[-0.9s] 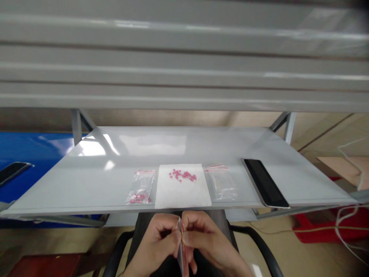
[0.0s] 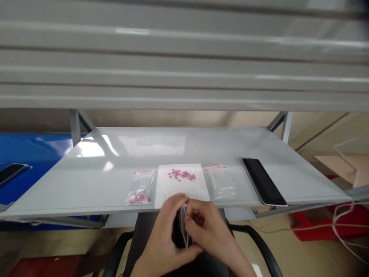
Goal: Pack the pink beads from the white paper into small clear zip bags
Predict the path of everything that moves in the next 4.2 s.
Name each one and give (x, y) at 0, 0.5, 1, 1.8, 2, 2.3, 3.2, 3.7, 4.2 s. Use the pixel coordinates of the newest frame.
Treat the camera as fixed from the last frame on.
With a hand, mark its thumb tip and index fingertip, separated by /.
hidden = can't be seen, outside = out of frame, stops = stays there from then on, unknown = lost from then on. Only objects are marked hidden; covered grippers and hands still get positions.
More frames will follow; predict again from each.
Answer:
small clear zip bag: (184, 225) (176, 223) (178, 241) (178, 238) (175, 233) (169, 223) (167, 188) stops
left hand: (198, 245)/(188, 202) (188, 236)/(182, 205) (182, 235)/(190, 230) (190, 249)/(189, 209) (188, 242)/(185, 209) (179, 224)/(176, 207) (172, 188)/(165, 184) (173, 186)/(164, 183) (175, 185)/(165, 184)
right hand: (187, 223)/(191, 227) (188, 209)/(191, 220) (182, 239)/(188, 244) (191, 227)/(188, 240) (190, 226)/(185, 237) (190, 212)/(186, 199) (170, 239)/(155, 216) (173, 233)/(157, 214) (175, 237)/(160, 211)

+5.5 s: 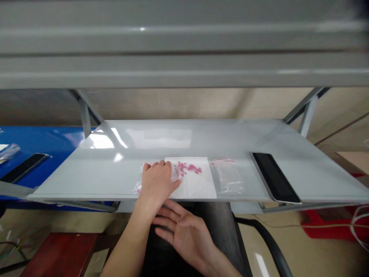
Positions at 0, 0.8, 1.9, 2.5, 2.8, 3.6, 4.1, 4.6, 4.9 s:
small clear zip bag: (172, 173) (198, 199) (205, 234) (208, 229) (221, 230) (234, 176) (228, 175) stops
small clear zip bag: (140, 178) (140, 178) (140, 178) (140, 178) (140, 178) (140, 178) (140, 178) (142, 179) (151, 179)
left hand: (177, 177)/(169, 170) (199, 214)/(197, 186) (202, 211)/(203, 222) (203, 208)/(203, 218) (217, 207)/(214, 219) (223, 169)/(221, 154) (172, 184)/(174, 176) (144, 193)/(146, 190) (146, 194)/(151, 191)
right hand: (177, 226)/(162, 202) (205, 206)/(203, 211) (205, 213)/(208, 218) (207, 211)/(210, 217) (223, 210)/(226, 216) (242, 157)/(233, 158) (236, 158)/(223, 149) (155, 204)/(141, 196) (168, 201)/(162, 195)

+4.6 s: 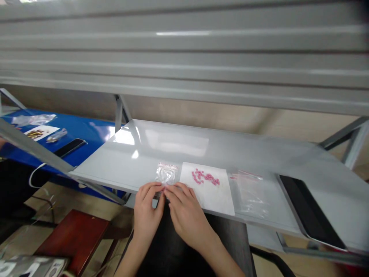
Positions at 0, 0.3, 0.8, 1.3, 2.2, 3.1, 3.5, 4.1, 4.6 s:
small clear zip bag: (165, 178) (175, 180) (198, 207) (196, 216) (199, 225) (201, 229) (204, 232) (199, 226) (200, 218)
left hand: (163, 192)/(165, 190) (166, 193)/(172, 191) (180, 205)/(184, 198) (180, 203)/(175, 190) (207, 225)/(191, 242) (195, 229)/(185, 246) (220, 272)/(206, 214) (207, 233)/(204, 207) (203, 221)/(205, 207)
right hand: (173, 205)/(161, 194) (188, 205)/(182, 197) (209, 206)/(210, 208) (209, 221)/(212, 228) (191, 246)/(203, 247) (209, 236)/(217, 252) (213, 236)/(218, 248) (215, 231)/(219, 233) (203, 229)/(196, 230)

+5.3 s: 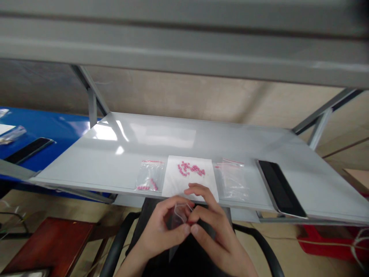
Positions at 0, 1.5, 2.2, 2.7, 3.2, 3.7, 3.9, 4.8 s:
small clear zip bag: (179, 221) (175, 179) (176, 178) (175, 177) (176, 179) (172, 181) (175, 185) (203, 212)
pink bead: hidden hidden hidden (203, 184) (207, 192) (205, 186) (198, 176) hidden
left hand: (191, 226)/(193, 207) (181, 181)/(173, 175) (181, 179)/(172, 175) (181, 178)/(172, 175) (180, 180)/(172, 174) (176, 183)/(172, 173) (180, 187)/(178, 171) (196, 216)/(198, 199)
right hand: (193, 228)/(190, 232) (184, 219)/(166, 198) (185, 214)/(168, 195) (186, 212)/(171, 194) (208, 197)/(203, 194) (207, 187)/(201, 188) (200, 179)/(195, 178) (198, 207)/(196, 211)

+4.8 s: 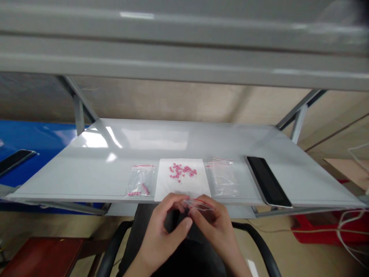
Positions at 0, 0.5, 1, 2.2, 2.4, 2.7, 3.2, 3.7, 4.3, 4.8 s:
small clear zip bag: (195, 212) (198, 241) (199, 255) (226, 217) (229, 186) (227, 176) (223, 187) stops
small clear zip bag: (141, 180) (141, 180) (141, 180) (141, 180) (141, 180) (141, 180) (141, 180) (145, 177) (146, 178) (164, 197)
left hand: (188, 217)/(189, 199) (188, 217)/(190, 224) (195, 233)/(196, 242) (220, 200)/(217, 205) (226, 159)/(223, 161) (225, 151)/(221, 148) (169, 185)/(167, 174) (135, 190)/(140, 188) (126, 188)/(129, 185) (145, 200)/(148, 200)
right hand: (190, 208)/(187, 212) (193, 227)/(192, 225) (196, 232)/(197, 235) (235, 206)/(231, 199) (241, 167)/(236, 167) (233, 150)/(231, 150) (220, 172)/(214, 167) (150, 196)/(139, 192) (163, 192)/(159, 186) (176, 194)/(176, 191)

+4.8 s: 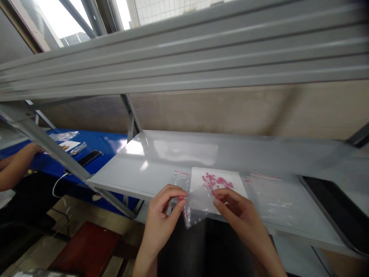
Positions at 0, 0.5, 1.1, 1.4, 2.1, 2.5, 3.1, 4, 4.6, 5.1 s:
small clear zip bag: (197, 205) (198, 215) (216, 234) (208, 239) (207, 233) (205, 231) (208, 230) (201, 229) (207, 241) (184, 177)
left hand: (184, 198)/(187, 197) (184, 198)/(182, 192) (184, 199)/(183, 194) (210, 228)/(195, 242) (203, 229)/(199, 243) (196, 228)/(193, 239) (225, 267)/(213, 205) (208, 226)/(216, 208) (211, 223)/(219, 207) (193, 181)/(192, 162)
right hand: (213, 199)/(212, 198) (210, 212)/(221, 221) (212, 227)/(219, 234) (199, 251)/(214, 243) (200, 236)/(208, 240) (209, 233)/(216, 246) (213, 231)/(224, 245) (220, 230)/(215, 220) (215, 219)/(218, 234) (242, 216)/(229, 213)

